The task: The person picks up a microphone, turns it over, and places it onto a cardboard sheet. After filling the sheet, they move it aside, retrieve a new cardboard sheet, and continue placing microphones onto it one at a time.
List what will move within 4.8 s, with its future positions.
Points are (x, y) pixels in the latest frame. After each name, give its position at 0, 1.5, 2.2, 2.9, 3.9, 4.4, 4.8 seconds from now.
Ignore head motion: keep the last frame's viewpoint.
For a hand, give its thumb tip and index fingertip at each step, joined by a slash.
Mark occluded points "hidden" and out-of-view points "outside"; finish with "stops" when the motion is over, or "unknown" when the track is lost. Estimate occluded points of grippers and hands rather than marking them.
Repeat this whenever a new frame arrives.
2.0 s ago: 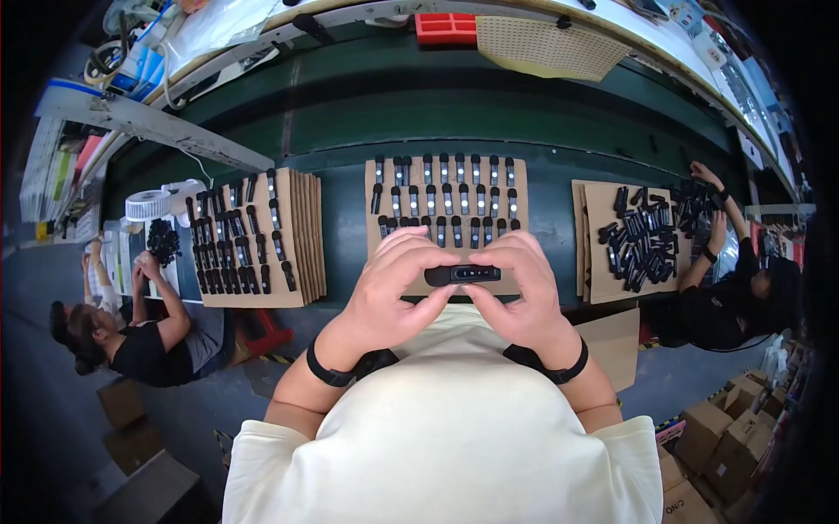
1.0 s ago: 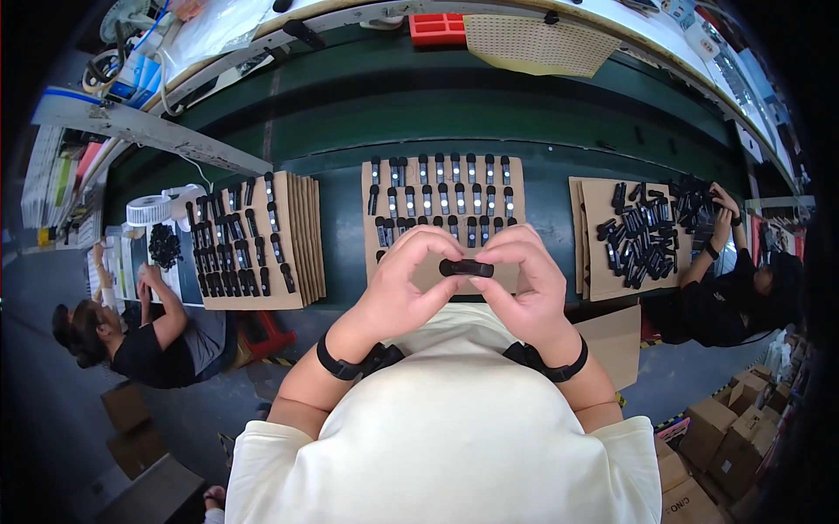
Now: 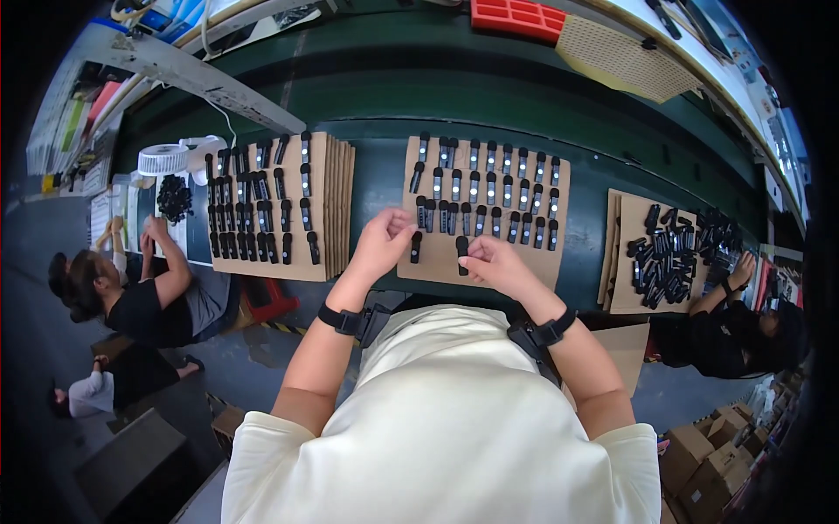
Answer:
small black microphone: (463, 255) (432, 249) stops
small black microphone: (664, 163) (664, 163) (624, 135) (755, 234) (685, 360) (658, 343) (624, 305)
left hand: (416, 229)/(412, 218) (398, 244)/(386, 255) (410, 290)/(401, 301) (564, 250)/(571, 226) (533, 299)/(544, 273) (531, 293)/(540, 271) (525, 270)/(522, 261)
right hand: (460, 260)/(465, 257) (584, 202)/(585, 199) (586, 151)/(589, 142) (588, 250)/(592, 233) (546, 296)/(561, 280) (552, 295)/(568, 277) (542, 287)/(555, 279)

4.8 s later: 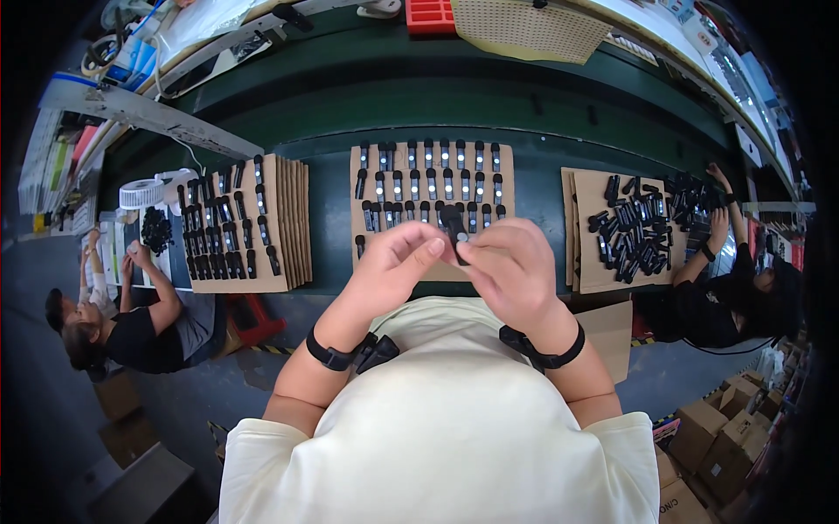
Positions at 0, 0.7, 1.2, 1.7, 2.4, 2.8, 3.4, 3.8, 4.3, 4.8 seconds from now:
small black microphone: (455, 234) (431, 233) (402, 254) (398, 250) stops
small black microphone: (591, 115) (591, 115) (591, 115) (591, 115) (591, 115) (591, 115) (531, 86) (511, 49) (448, 123) (363, 188)
left hand: (444, 248)/(442, 240) (421, 236)/(434, 233) (351, 254)/(350, 249) (373, 255)/(363, 258) (374, 254)/(364, 257) (367, 251)/(353, 260) (373, 266)/(362, 276) (404, 226)/(396, 227) (447, 233)/(446, 201) (426, 245)/(428, 217)
right hand: (465, 263)/(468, 250) (442, 222)/(435, 204) (408, 251)/(410, 238) (407, 247)/(410, 236) (445, 237)/(445, 228) (524, 168)/(525, 165) (526, 116)/(536, 114) (511, 134)/(506, 129) (480, 232)/(476, 200) (452, 244)/(450, 211)

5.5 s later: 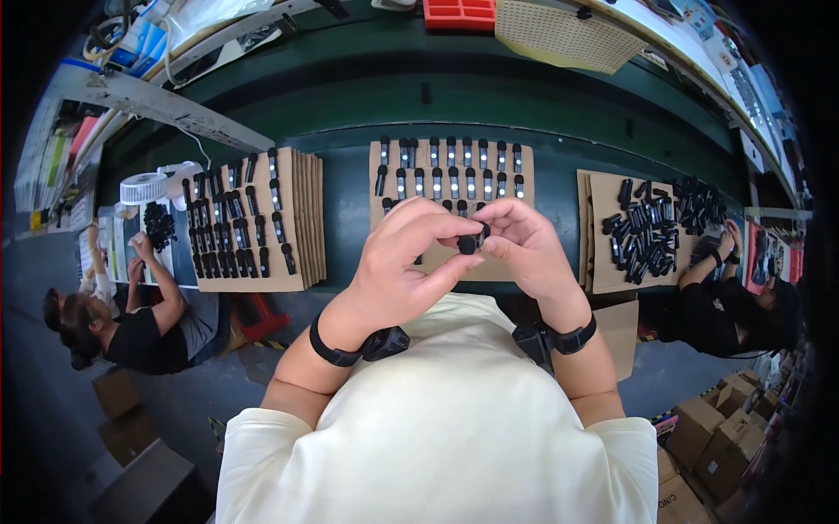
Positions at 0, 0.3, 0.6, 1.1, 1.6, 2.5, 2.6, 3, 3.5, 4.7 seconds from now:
small black microphone: (472, 240) (470, 226) (442, 248) stops
small black microphone: (426, 93) (426, 93) (426, 93) (426, 93) (426, 93) (355, 56) (364, 42) (457, 194) (510, 279) (538, 352)
left hand: (467, 259)/(472, 229) (440, 247)/(442, 220) (364, 233)/(361, 222) (346, 232)/(344, 230) (375, 129)/(373, 127) (367, 104)/(362, 94) (373, 119)/(371, 112) (425, 226)/(424, 204) (461, 278)/(458, 245) (483, 297)/(483, 271)
right hand: (480, 243)/(477, 215) (486, 219)/(479, 201) (448, 245)/(447, 232) (443, 247)/(439, 237) (476, 257)/(476, 245) (504, 269)/(504, 258) (501, 253)/(501, 241) (481, 224)/(477, 212) (485, 277)/(488, 248) (503, 294)/(511, 275)

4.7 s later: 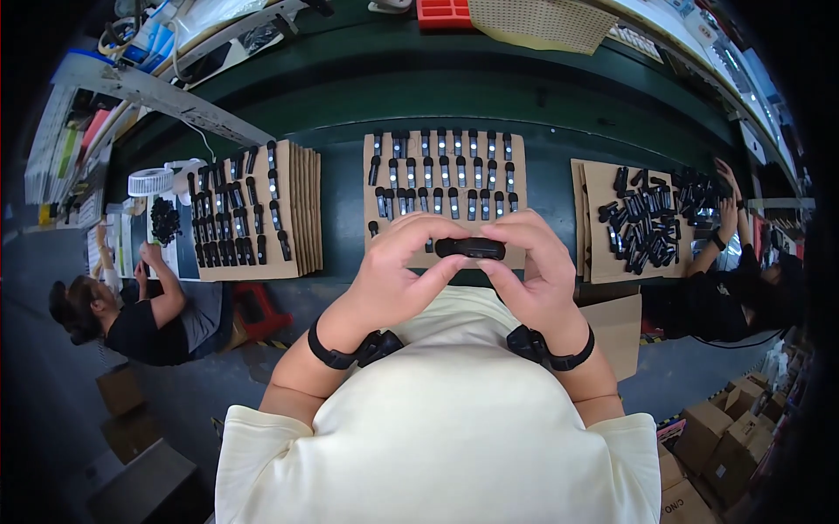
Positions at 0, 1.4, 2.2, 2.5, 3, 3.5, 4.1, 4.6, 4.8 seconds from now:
small black microphone: (469, 248) (448, 239) stops
small black microphone: (540, 98) (540, 98) (540, 98) (540, 98) (540, 98) (472, 67) (500, 133) (495, 198) (487, 210)
small black microphone: (613, 101) (613, 101) (613, 101) (613, 101) hidden hidden (532, 197) (538, 250) (541, 255)
left hand: (463, 265)/(460, 237) (370, 234)/(366, 229) (364, 225)/(356, 228) (353, 223)/(346, 229) (355, 270)/(350, 275) (365, 272)/(360, 276) (470, 188)/(469, 163) (469, 245)/(472, 215) (463, 252)/(466, 219)
right hand: (482, 261)/(486, 236) (449, 249)/(458, 248) (510, 207)/(514, 206) (558, 144)/(563, 148) (537, 108)/(530, 99) (469, 101)/(464, 95) (500, 196)/(499, 175) (494, 241)/(494, 213) (495, 249)/(498, 218)

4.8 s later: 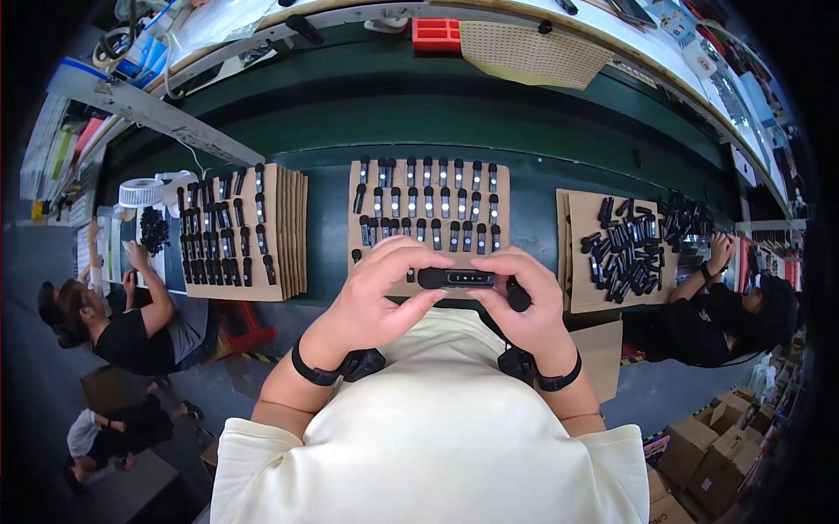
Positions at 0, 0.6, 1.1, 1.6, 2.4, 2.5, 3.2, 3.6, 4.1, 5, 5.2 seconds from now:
small black microphone: (456, 278) (440, 282) (436, 275) (453, 273) hidden hidden (452, 266) stops
small black microphone: (516, 295) (493, 295) (489, 282) (468, 271) (439, 265) (435, 266) (422, 270) (425, 269) (424, 270) (431, 268) (437, 268)
left hand: (438, 295)/(443, 266) (432, 295)/(434, 270) (424, 285)/(429, 256) (398, 250)/(401, 231) (408, 270)/(412, 252) (410, 272)/(416, 254) (418, 292)/(421, 263) (427, 293)/(431, 263) (433, 292)/(438, 263) (435, 287)/(437, 265) (426, 270)/(436, 252)
right hand: (470, 293)/(474, 265) (457, 298)/(461, 270) (460, 288)/(462, 270) (454, 279)/(460, 278) (435, 278)/(442, 259) (431, 279)/(437, 258) (443, 294)/(447, 273) (449, 291)/(453, 266) (450, 289)/(454, 268) (443, 289)/(445, 267) (451, 279)/(452, 255)

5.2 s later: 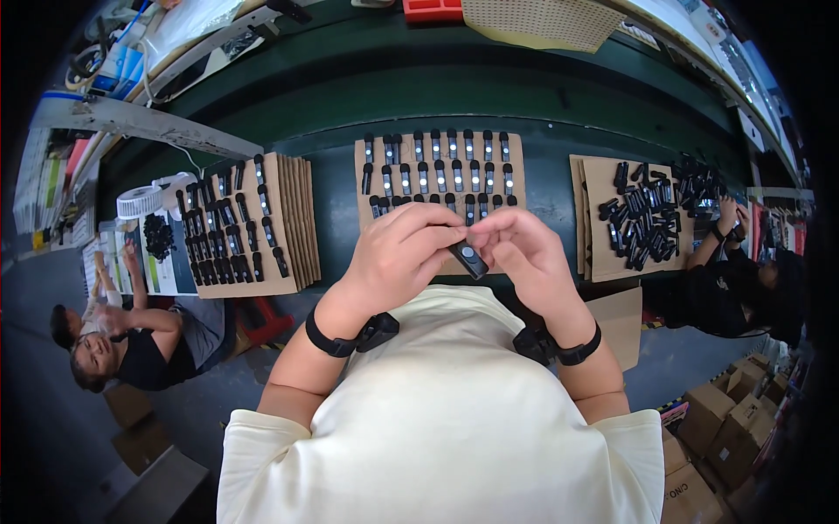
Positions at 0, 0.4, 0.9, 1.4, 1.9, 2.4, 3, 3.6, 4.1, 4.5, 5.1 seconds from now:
small black microphone: (468, 257) (478, 233) (480, 246) hidden hidden hidden hidden hidden hidden hidden (483, 244)
small black microphone: (566, 98) (566, 98) (566, 98) (566, 98) (566, 98) (552, 36) (534, 218) (496, 276) (487, 277) (492, 276) (524, 241)
left hand: (446, 252)/(456, 232) (441, 235)/(445, 211) (405, 232)/(403, 213) unknown
right hand: (475, 260)/(475, 235) (479, 245)/(479, 235) (476, 254)/(483, 251) (494, 232)/(501, 230) (526, 117)/(533, 115) (508, 108)/(512, 104) (525, 234)/(529, 207) (498, 285)/(515, 263) (495, 291)/(508, 276) (495, 290)/(505, 267) (502, 243)/(498, 236)

